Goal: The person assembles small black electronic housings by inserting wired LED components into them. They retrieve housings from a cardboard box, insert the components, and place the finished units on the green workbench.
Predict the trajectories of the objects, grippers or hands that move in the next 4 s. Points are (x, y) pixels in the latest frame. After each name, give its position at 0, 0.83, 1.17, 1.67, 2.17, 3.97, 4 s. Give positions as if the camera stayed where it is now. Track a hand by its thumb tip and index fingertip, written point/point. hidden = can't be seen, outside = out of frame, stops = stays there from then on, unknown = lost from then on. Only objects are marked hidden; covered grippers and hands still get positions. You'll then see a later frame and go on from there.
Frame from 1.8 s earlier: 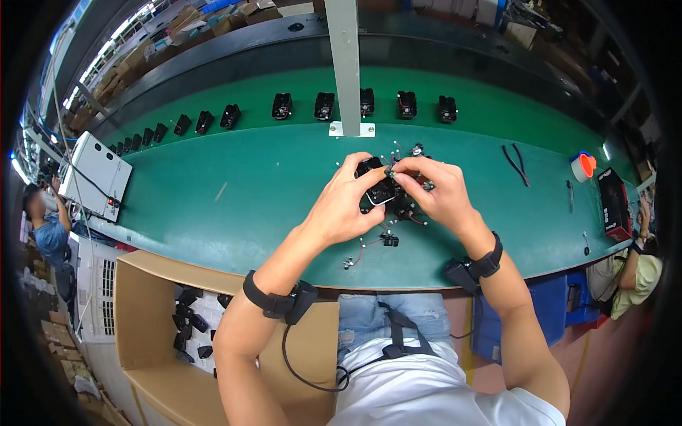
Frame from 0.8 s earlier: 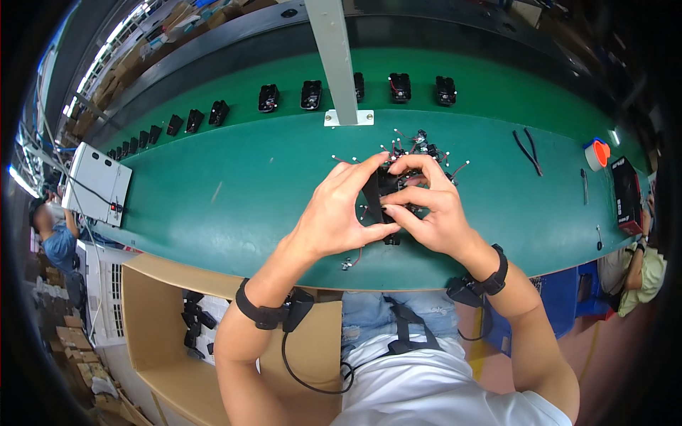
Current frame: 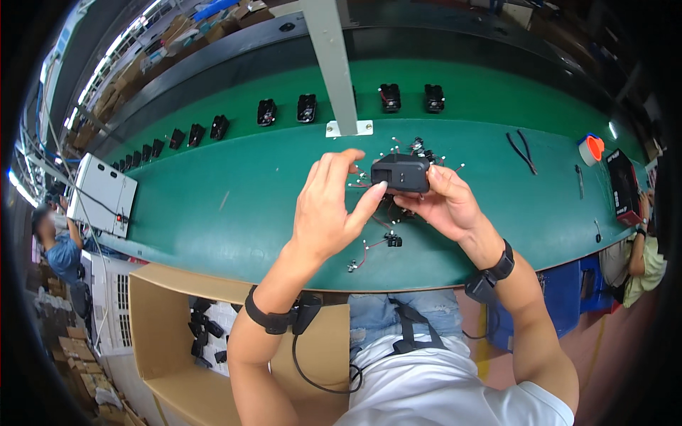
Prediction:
black plastic housing: (401, 174) (475, 100) (426, 106) stops
left hand: (373, 186)/(357, 157) (281, 194)/(273, 176) (182, 315)/(170, 317) (272, 325)/(252, 324) (295, 340)/(297, 330) (275, 198)/(275, 169) (275, 194)/(271, 166)
right hand: (433, 166)/(399, 166) (470, 114)/(469, 100) (476, 159)/(470, 146) (499, 148)/(490, 144) (498, 153)/(490, 148) (478, 176)/(474, 169) (478, 175)/(474, 169)

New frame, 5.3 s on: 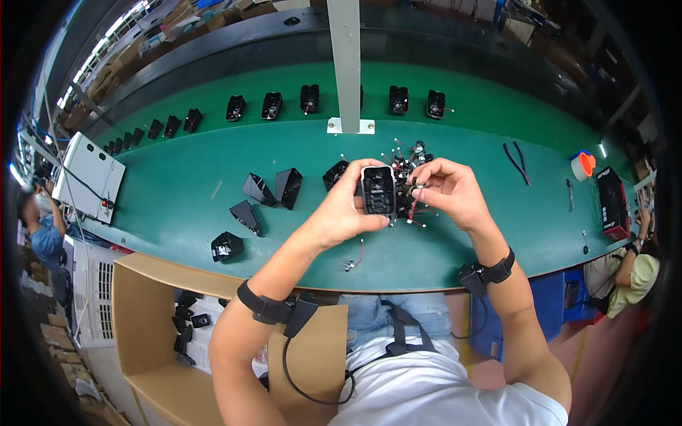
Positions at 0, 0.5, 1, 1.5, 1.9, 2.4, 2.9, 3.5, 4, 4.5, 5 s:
black plastic housing: (378, 191) (415, 165) (424, 170) (410, 193) (397, 181) (464, 108) (462, 102) stops
black plastic housing: (258, 190) (258, 190) (258, 190) (258, 190) (258, 190) (263, 181) (318, 171) (362, 179) (378, 191) (378, 171) (387, 188)
wired LED component: (415, 189) (414, 202) (401, 214) hidden hidden hidden hidden hidden hidden hidden hidden
wired LED component: hidden hidden hidden hidden hidden hidden hidden (415, 148) (392, 171) (401, 153) (394, 200)
left hand: (389, 221)/(383, 167) (399, 226)/(385, 158) (401, 230)/(390, 160) (420, 240)/(392, 184) (406, 212)/(377, 172) (301, 192)/(282, 169) (311, 171)/(309, 156) (372, 198)/(371, 161) (383, 201)/(383, 164) (386, 201)/(374, 145) (389, 220)/(382, 161)
right hand: (418, 192)/(417, 181) (415, 207)/(416, 199) (406, 217)/(407, 212) (423, 237)/(411, 235) (434, 201)/(403, 203) (458, 123)/(459, 114) (428, 148)/(423, 136) (423, 152)/(416, 145) (397, 172)/(393, 165) (410, 159)/(408, 152) (404, 204)/(405, 198)

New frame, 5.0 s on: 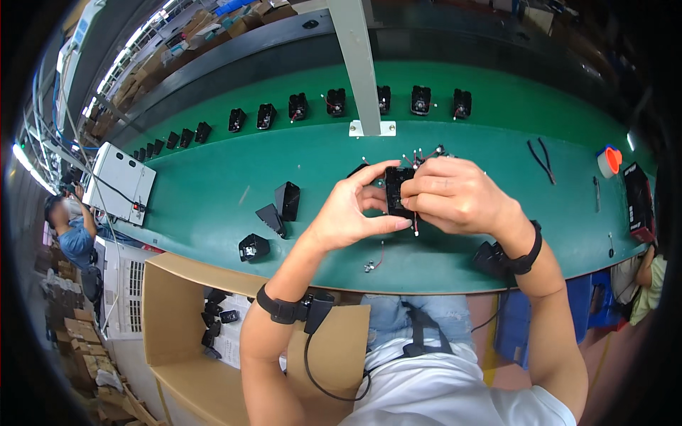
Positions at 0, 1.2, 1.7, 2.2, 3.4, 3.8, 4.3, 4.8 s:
black plastic housing: (400, 193) (408, 178) (410, 171) (411, 181) (313, 199) (341, 169) (471, 102) (461, 101)
black plastic housing: (287, 200) (287, 200) (287, 200) (287, 200) (287, 200) (287, 200) (297, 189) (331, 176)
wired LED component: (408, 204) (395, 192) (398, 194) hidden hidden hidden hidden hidden
left hand: (404, 224)/(399, 164) (404, 222)/(386, 151) (401, 227)/(376, 143) (408, 230)/(387, 154) (418, 213)/(377, 154) (364, 166)/(341, 138) (309, 210)/(303, 185) (350, 182)/(339, 164)
right hand: (420, 208)/(419, 203) (401, 196)/(404, 190) (413, 199)/(418, 196) (412, 204)/(413, 199) (406, 226)/(395, 203) (416, 181)/(409, 163) (478, 118)/(470, 106) (445, 150)/(437, 141)

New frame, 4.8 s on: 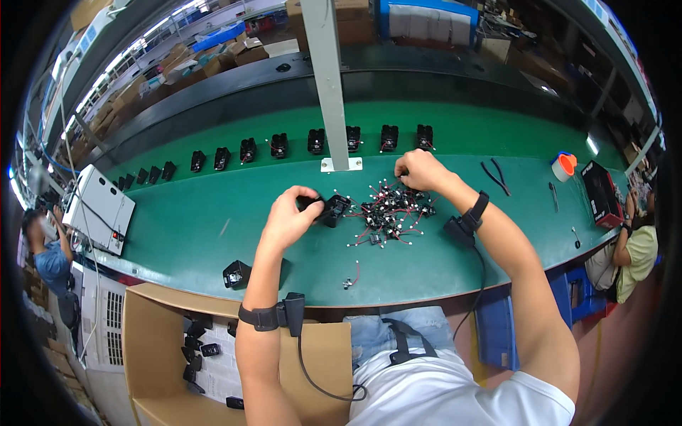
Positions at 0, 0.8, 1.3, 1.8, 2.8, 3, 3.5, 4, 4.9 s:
black plastic housing: (309, 206) (346, 208) (361, 210) (370, 214) (371, 221) (361, 215) (362, 204) stops
wired LED component: hidden (407, 193) (393, 173) (377, 187) (377, 182) (379, 181) (388, 175) (370, 212) (368, 211)
left hand: (325, 211)/(314, 196) (362, 229)/(343, 181) (375, 237)/(357, 185) (378, 243)/(371, 184) (360, 225)/(375, 186) (358, 223)/(379, 192) (376, 230)/(352, 174) stops
right hand: (407, 180)/(400, 173) (409, 198)/(406, 188) (402, 182)/(399, 174) (385, 191)/(383, 186) (385, 183)/(382, 185) (384, 178)/(382, 183) (394, 176)/(393, 171) (379, 216)/(378, 208) (378, 210)/(379, 205)

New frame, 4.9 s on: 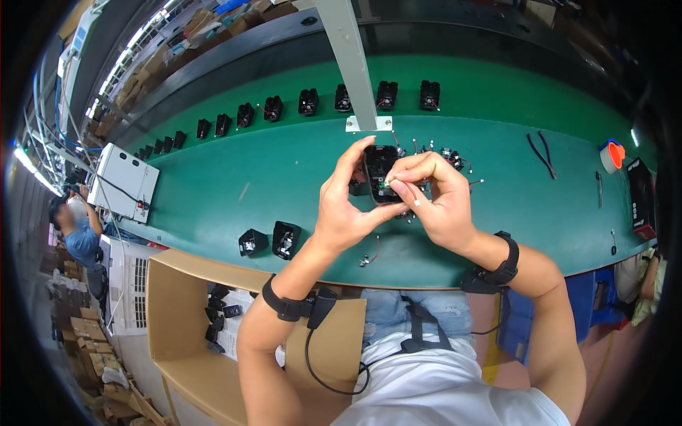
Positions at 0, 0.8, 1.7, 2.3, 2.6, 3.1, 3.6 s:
black plastic housing: (382, 174) (370, 187) (324, 215) (459, 98) (434, 98) stops
black plastic housing: (286, 240) (286, 240) (286, 240) (287, 240) (291, 230) (364, 164) (391, 172)
left hand: (403, 207)/(368, 138) (390, 206)/(370, 137) (402, 206)/(384, 141) (301, 266)/(298, 216) (299, 247)/(302, 198) (381, 184)/(369, 139) (413, 196)/(384, 132)
right hand: (400, 184)/(400, 179) (397, 209)/(384, 175) (399, 202)/(392, 198) (458, 116)/(454, 103) (445, 110)/(435, 100) (402, 157)/(409, 137) (418, 154)/(414, 146)

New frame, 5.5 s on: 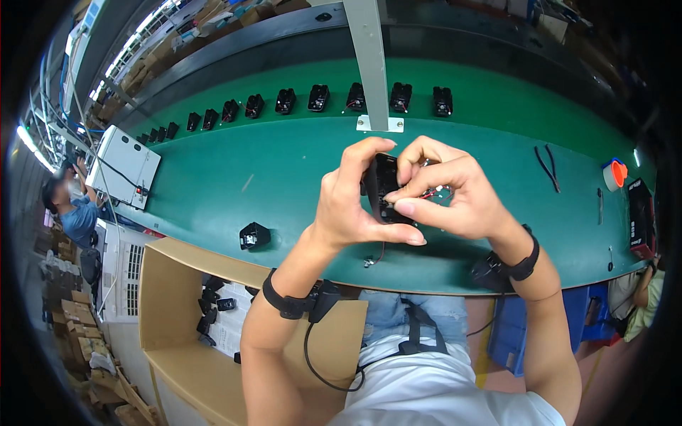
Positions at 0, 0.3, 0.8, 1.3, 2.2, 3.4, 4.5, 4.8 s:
black plastic housing: (386, 189) (380, 188) (394, 180) (434, 100) (458, 104) stops
black plastic housing: (254, 236) (254, 236) (254, 236) (254, 236) (312, 193) (403, 173) (402, 177) (399, 181)
wired LED component: hidden hidden hidden hidden (435, 151) (436, 147) (414, 176) (405, 181)
left hand: (422, 241)/(383, 142) (424, 226)/(371, 131) (366, 147)/(370, 137) (336, 175)/(318, 151) (319, 210)/(310, 178) (419, 192)/(407, 153) (418, 195)/(406, 151) (419, 201)/(410, 157)
right hand: (401, 208)/(396, 196) (416, 234)/(391, 209) (406, 186)/(394, 187) (428, 131)/(426, 117) (430, 156)/(433, 141) (435, 154)/(423, 136) (424, 178)/(426, 168) (419, 187)/(420, 179)

